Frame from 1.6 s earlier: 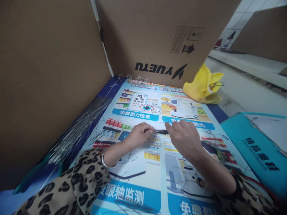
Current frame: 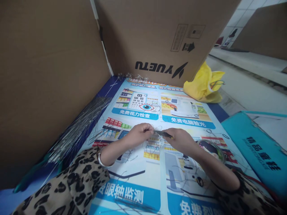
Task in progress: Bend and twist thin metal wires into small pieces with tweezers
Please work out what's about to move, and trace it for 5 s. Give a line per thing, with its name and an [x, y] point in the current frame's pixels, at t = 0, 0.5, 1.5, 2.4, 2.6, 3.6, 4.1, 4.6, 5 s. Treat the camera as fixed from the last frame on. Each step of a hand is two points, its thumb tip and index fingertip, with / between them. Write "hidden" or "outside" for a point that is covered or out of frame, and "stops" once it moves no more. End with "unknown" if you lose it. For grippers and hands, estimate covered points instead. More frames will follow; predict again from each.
right hand: [164, 136]/[162, 136] [169, 134]/[165, 131] [172, 134]/[169, 129] [171, 134]/[168, 127] [171, 134]/[166, 129] [171, 134]/[168, 130] [167, 135]/[165, 135] [173, 132]/[169, 128] [172, 134]/[169, 130]

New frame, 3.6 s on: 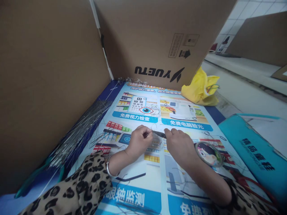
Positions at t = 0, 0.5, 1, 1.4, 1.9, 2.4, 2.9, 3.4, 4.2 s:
dark metal tweezer pliers: [162, 135] [164, 136] [164, 135] [164, 135] [162, 135] [162, 136] [162, 136] [170, 131] [165, 133]
right hand: [170, 137]/[167, 133] [167, 138]/[165, 137] [172, 135]/[168, 131] [172, 136]/[168, 132] [172, 137]/[168, 134] [173, 138]/[169, 136] [173, 138]/[169, 138] [174, 133]/[171, 132] [160, 138]/[159, 133]

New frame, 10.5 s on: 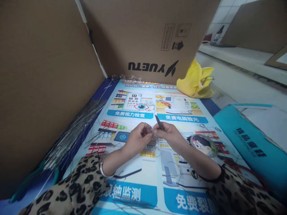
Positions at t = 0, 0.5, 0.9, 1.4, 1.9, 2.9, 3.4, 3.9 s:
left hand: [152, 134]/[151, 131] [153, 138]/[150, 134] [157, 142]/[153, 137] [158, 144]/[155, 140] [157, 143]/[153, 140] [152, 136]/[148, 135] [151, 137]/[148, 135] [147, 132]/[145, 131]
right hand: [154, 130]/[154, 131] [154, 131]/[155, 132] [157, 133]/[158, 133] [157, 133]/[158, 134] [157, 134]/[158, 134] [155, 136]/[156, 137] [153, 134]/[155, 134] [157, 128]/[156, 130]

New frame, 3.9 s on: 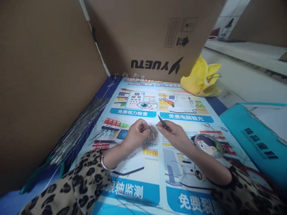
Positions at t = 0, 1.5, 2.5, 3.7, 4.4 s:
dark metal tweezer pliers: [164, 124] [161, 131] stops
right hand: [160, 127]/[159, 129] [165, 132]/[165, 132] [166, 132]/[165, 133] [162, 133]/[164, 134] [163, 133]/[164, 134]

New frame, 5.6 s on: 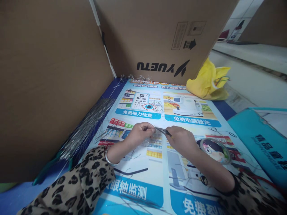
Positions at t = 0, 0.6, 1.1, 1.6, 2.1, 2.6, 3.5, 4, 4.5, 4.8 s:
left hand: [156, 130]/[155, 131] [155, 128]/[154, 130] [155, 131]/[152, 130] [155, 129]/[151, 126] [154, 129]/[150, 127] [153, 129]/[150, 127] [151, 127]/[148, 125] [150, 127]/[148, 125] [152, 127]/[149, 126] [153, 128]/[149, 126]

